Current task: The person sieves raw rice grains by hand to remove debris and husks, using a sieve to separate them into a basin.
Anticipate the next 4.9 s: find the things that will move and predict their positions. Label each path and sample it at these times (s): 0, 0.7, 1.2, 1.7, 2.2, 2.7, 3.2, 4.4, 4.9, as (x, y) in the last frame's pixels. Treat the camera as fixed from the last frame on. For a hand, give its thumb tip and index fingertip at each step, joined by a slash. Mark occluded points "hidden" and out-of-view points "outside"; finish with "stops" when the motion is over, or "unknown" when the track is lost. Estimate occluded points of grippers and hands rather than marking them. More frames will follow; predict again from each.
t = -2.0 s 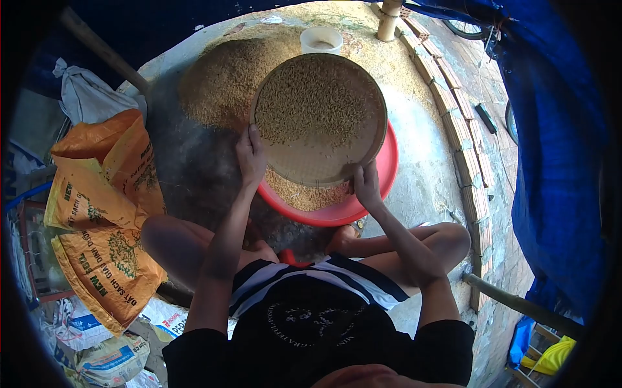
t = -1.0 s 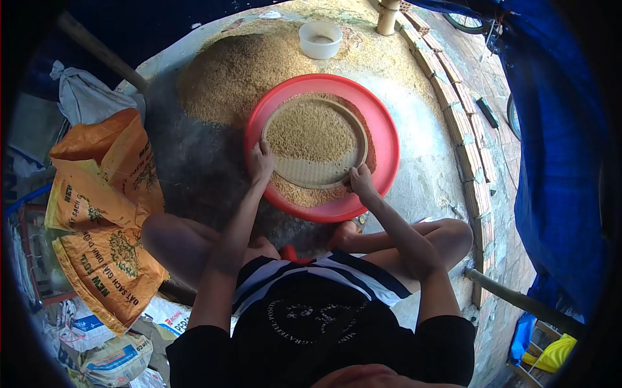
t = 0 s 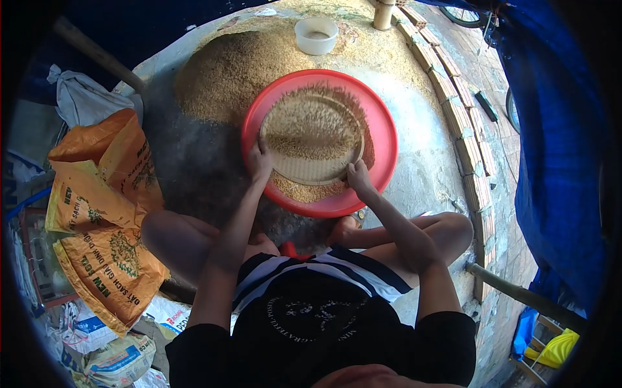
round woven bamboo sieve: (312, 139) (311, 139) (313, 118) (321, 130) (316, 144) (322, 120) (311, 134) (298, 135) (259, 106)
left hand: (261, 138)/(262, 141) (261, 137)/(263, 141) (256, 124)/(260, 126) (266, 126)/(266, 131) (265, 135)/(266, 139) (266, 125)/(268, 127) (256, 133)/(259, 135) (244, 131)/(241, 129) (89, 153)/(77, 143)
right hand: (351, 160)/(350, 161) (351, 159)/(350, 159) (355, 153)/(356, 150) (358, 166)/(351, 171) (339, 181)/(336, 179) (354, 164)/(353, 158) (344, 167)/(343, 163) (331, 165)/(329, 168) (296, 128)/(299, 127)

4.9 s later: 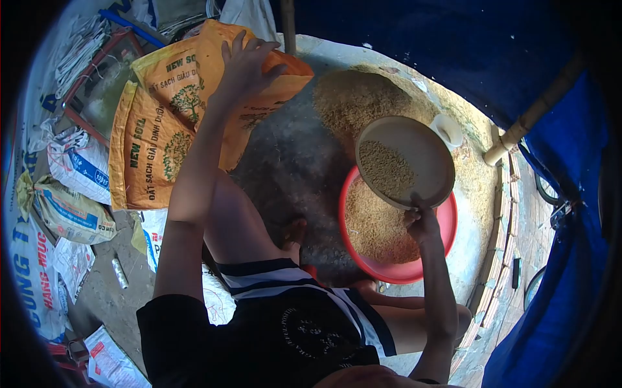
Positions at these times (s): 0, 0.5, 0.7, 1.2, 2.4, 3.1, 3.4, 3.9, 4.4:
round woven bamboo sieve: (404, 162) (316, 30) (282, 26) (241, 22) (485, 213) (424, 195) (417, 199) (447, 173) (449, 212)
left hand: (278, 64)/(277, 46) (237, 110)/(236, 101) (233, 106)/(234, 102) (229, 93)/(226, 89) (355, 128)/(357, 118) (359, 203)/(360, 194) (353, 209)/(358, 196) (349, 213)/(354, 200) (361, 204)/(361, 182)
right hand: (416, 197)/(417, 198) (348, 57)/(352, 62) (305, 49)/(311, 50) (266, 46)/(270, 42) (489, 232)/(489, 236) (456, 184)/(454, 186) (446, 149)/(444, 151) (451, 188)/(446, 164) (462, 209)/(463, 207)

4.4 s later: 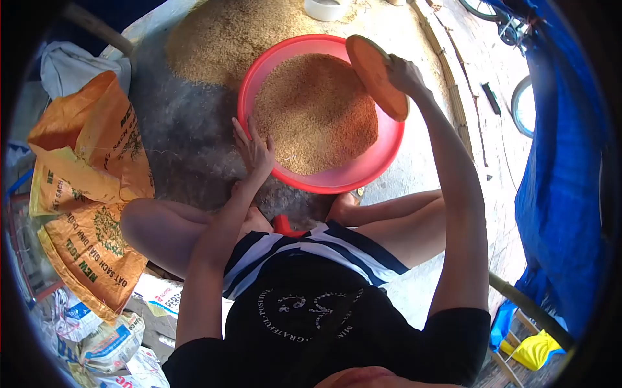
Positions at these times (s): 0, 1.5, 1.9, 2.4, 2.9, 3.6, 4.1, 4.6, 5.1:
round woven bamboo sieve: (376, 78) (336, 122) (312, 93) (344, 68) (311, 76) (323, 108) (312, 102) (303, 97) (319, 95)
left hand: (269, 136)/(249, 116) (260, 134)/(248, 118) (263, 137)/(250, 120) (256, 87)/(246, 81) (264, 86)/(262, 80) (278, 101)/(283, 102) (264, 99)/(267, 99) (254, 103)/(259, 103) (262, 102)/(267, 101)
right hand: (390, 66)/(389, 64) (373, 116)/(368, 121) (348, 109)/(338, 110) (386, 88)/(378, 88) (387, 87)/(396, 80) (313, 123)/(309, 109) (348, 97)/(349, 73) (353, 121)/(345, 124) (350, 136)/(347, 139)

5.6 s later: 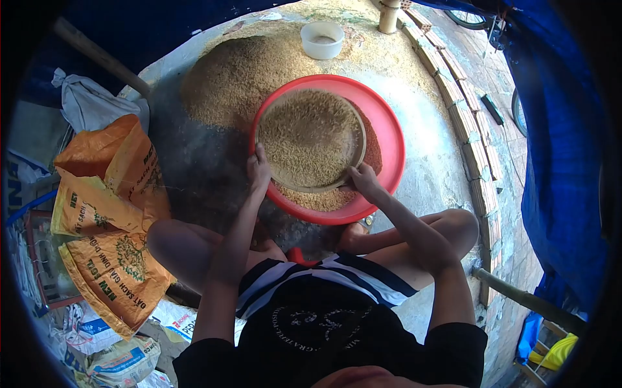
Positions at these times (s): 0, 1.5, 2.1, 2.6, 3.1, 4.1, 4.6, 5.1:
round woven bamboo sieve: (311, 140) (315, 120) (324, 123) (328, 135) (324, 153) (317, 129) (315, 139) (315, 148)
left hand: (259, 144)/(265, 153) (254, 134)/(265, 143) (263, 135)/(269, 135) (274, 140)/(277, 149) (275, 143)/(269, 155) (262, 137)/(267, 140) (263, 144)/(264, 144) (266, 148)/(264, 157)
right hand: (349, 164)/(346, 167) (355, 161)/(350, 161) (362, 162)/(356, 164) (365, 173)/(358, 174) (353, 185)/(347, 191) (361, 163)/(357, 162) (356, 165)/(350, 167) (351, 170)/(346, 171)

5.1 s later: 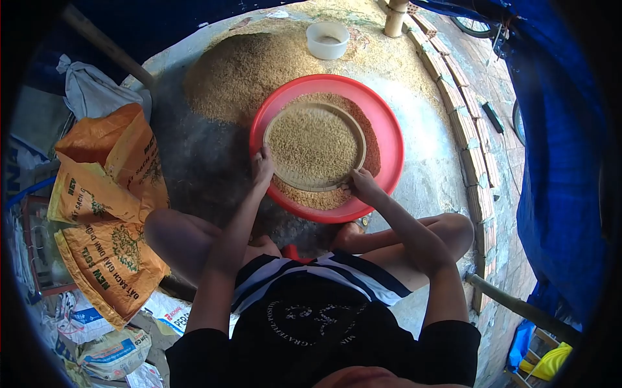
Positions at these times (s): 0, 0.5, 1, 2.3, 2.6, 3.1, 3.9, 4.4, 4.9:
round woven bamboo sieve: (315, 145) (317, 154) (319, 139) (324, 141) (324, 137) (316, 139) (320, 141) stops
left hand: (267, 143)/(264, 152) (269, 146)/(268, 156) (267, 135)/(271, 140) (262, 123)/(276, 126) (277, 133)/(270, 128) (268, 137)/(267, 132) (270, 139)/(268, 137) (272, 141)/(271, 144) (267, 138)/(268, 139)
right hand: (350, 169)/(345, 170) (352, 174)/(350, 175) (355, 171)/(350, 170) (367, 159)/(360, 163) (354, 167)/(343, 170) (356, 162)/(356, 163) stops

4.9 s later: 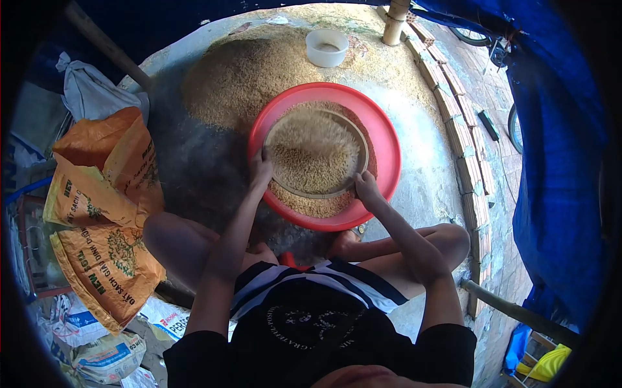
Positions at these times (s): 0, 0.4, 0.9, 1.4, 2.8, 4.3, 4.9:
round woven bamboo sieve: (316, 153) (318, 118) (321, 126) (321, 161) (320, 149) (320, 130) (319, 130)
left hand: (265, 146)/(266, 147) (253, 127)/(256, 124) (257, 130)/(264, 131) (271, 147)/(271, 151) (272, 146)/(272, 146) (260, 137)/(263, 134) (262, 136)/(264, 135)
right hand: (356, 172)/(354, 175) (361, 162)/(359, 161) (363, 168)/(361, 165) (357, 183)/(352, 186) (356, 175)/(353, 177) (361, 168)/(357, 164) (359, 165)/(357, 162)

